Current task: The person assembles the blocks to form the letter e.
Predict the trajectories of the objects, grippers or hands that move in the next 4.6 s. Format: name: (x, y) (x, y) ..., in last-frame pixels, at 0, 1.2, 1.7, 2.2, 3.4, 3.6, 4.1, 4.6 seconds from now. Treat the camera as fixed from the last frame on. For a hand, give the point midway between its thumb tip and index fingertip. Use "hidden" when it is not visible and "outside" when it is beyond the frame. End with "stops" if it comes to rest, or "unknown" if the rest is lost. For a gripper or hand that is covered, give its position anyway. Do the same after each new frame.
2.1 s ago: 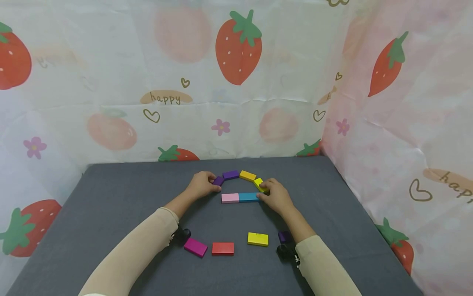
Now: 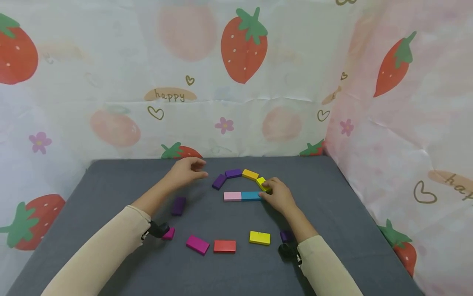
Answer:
purple rectangular block: (178, 206) (178, 206) (179, 206) (179, 206) (187, 197) (192, 195) (204, 196) (210, 196)
left hand: (205, 168) (178, 196) (179, 200) (180, 201) (187, 193) (192, 192) (203, 192) (209, 191)

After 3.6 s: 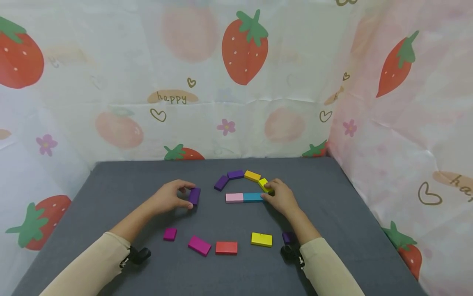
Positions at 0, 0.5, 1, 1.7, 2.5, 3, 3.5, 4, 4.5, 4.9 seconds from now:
purple rectangular block: (194, 197) (206, 197) (212, 197) stops
left hand: (194, 193) (205, 193) (211, 192) stops

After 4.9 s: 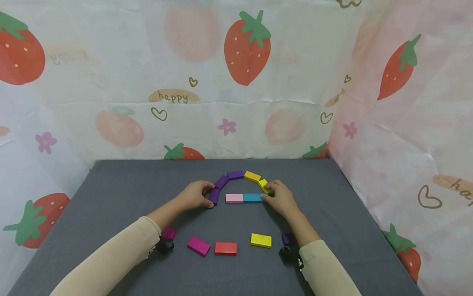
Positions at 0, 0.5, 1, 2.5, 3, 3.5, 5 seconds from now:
left hand: (212, 193) (212, 192) (212, 192) (212, 192) (212, 192) (208, 186) (171, 225)

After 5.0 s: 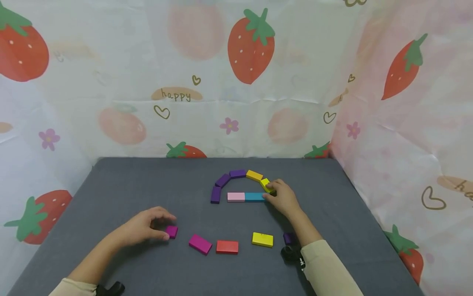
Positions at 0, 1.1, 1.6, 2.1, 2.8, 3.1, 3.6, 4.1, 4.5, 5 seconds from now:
small magenta square block: (171, 232) (172, 228) (177, 210) (197, 197) (216, 189) (221, 192) stops
left hand: (173, 223) (176, 223) (180, 207) (200, 195) (217, 188) (220, 190) stops

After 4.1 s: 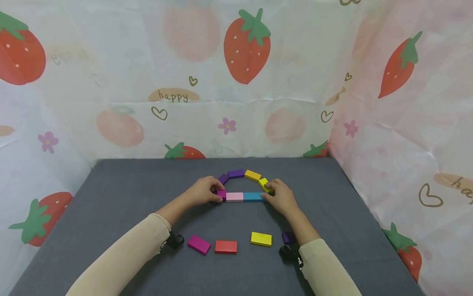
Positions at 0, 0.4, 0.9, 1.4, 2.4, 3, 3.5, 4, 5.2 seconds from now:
left hand: (220, 192) (221, 192) (220, 192) (221, 192) (220, 193) (220, 194) (220, 191) (213, 185) (212, 186)

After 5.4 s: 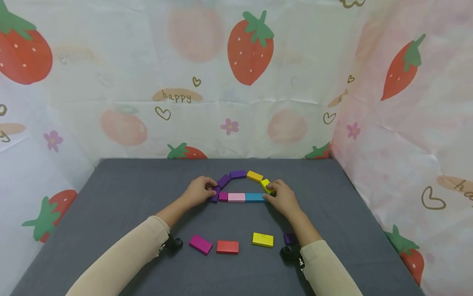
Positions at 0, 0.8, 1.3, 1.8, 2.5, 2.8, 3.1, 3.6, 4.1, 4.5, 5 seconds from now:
magenta rectangular block: (201, 244) (201, 244) (201, 244) (201, 244) (201, 244) (201, 244) (201, 244) (200, 244) (200, 244) (199, 244) (208, 225)
right hand: (259, 188) (259, 188) (257, 186) (243, 190) (215, 210) (206, 221) (200, 230) (198, 238) (198, 241) (199, 240) (207, 222)

